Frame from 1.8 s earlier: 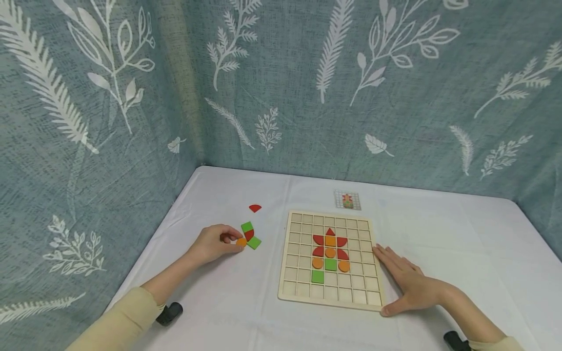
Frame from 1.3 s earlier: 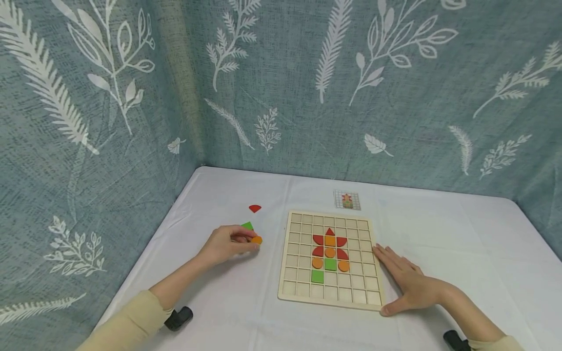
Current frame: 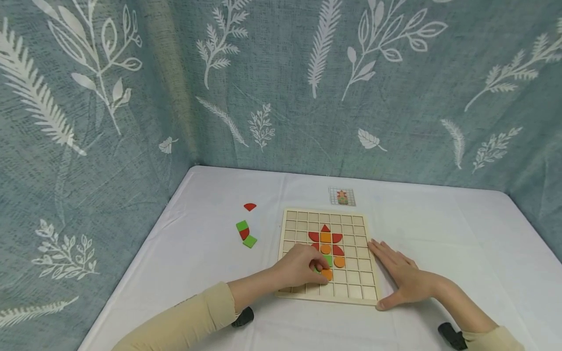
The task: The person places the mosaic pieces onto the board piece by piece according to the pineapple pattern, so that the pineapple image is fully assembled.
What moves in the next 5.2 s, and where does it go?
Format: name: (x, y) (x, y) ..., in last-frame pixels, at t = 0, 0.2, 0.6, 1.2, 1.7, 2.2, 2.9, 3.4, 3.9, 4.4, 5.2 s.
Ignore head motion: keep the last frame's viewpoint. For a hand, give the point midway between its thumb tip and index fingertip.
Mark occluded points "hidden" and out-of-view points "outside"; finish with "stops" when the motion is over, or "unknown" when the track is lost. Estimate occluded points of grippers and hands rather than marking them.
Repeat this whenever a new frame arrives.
green square mosaic piece: (241, 225) (241, 225) (241, 225) (241, 225) (241, 225) (241, 225) (241, 225) (242, 226) (242, 226) (245, 223) (306, 237)
left hand: (315, 274) (316, 273) (317, 272) (318, 273) (313, 265) (268, 238) (232, 236) (229, 230) (229, 226) (232, 225) (291, 238)

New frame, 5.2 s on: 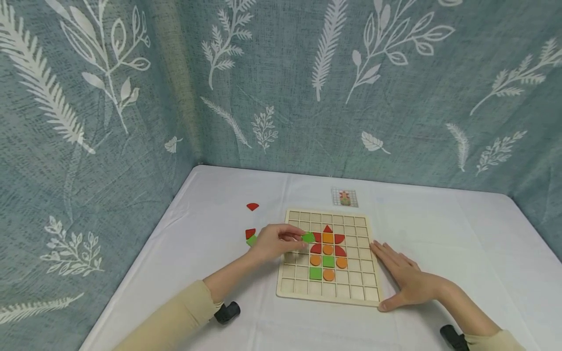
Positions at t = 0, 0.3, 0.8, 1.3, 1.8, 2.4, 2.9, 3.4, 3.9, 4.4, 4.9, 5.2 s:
green square mosaic piece: (308, 238) (331, 258) (342, 275) stops
green square mosaic piece: (251, 241) (251, 241) (251, 241) (251, 241) (251, 241) (251, 241) (254, 241) (257, 242) (265, 242) (297, 251) (325, 272) (328, 286)
left hand: (294, 239) (317, 258) (328, 272) (330, 273) (300, 243) (249, 233) (240, 242) (243, 243) (251, 242) (281, 252) (308, 272) (312, 283)

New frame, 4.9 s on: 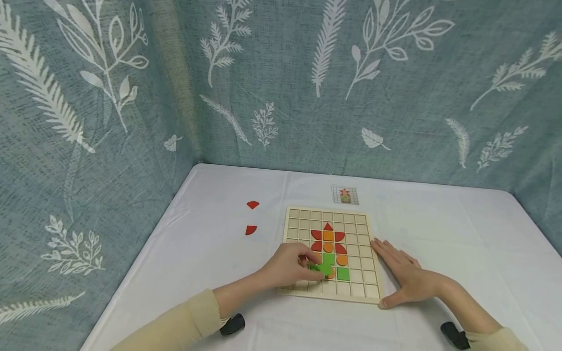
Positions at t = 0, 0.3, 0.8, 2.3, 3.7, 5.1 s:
green square mosaic piece: (326, 269) (329, 283) stops
red quarter-circle mosaic piece: (250, 230) (250, 230) (250, 230) (250, 230) (254, 237) (315, 282)
left hand: (309, 269) (313, 280) (314, 283) (240, 228) (246, 237) (305, 283)

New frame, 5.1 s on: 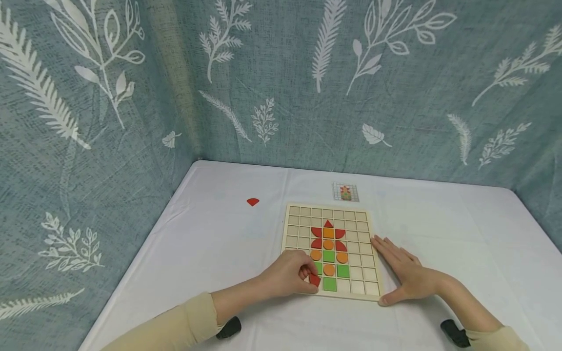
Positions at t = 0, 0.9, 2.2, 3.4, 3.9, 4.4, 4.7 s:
red quarter-circle mosaic piece: (253, 201) (253, 201) (253, 202) (293, 210) (333, 240) (346, 277) (343, 283)
left hand: (305, 281) (299, 263) (242, 202) (280, 211) (319, 239) (331, 274) (329, 280)

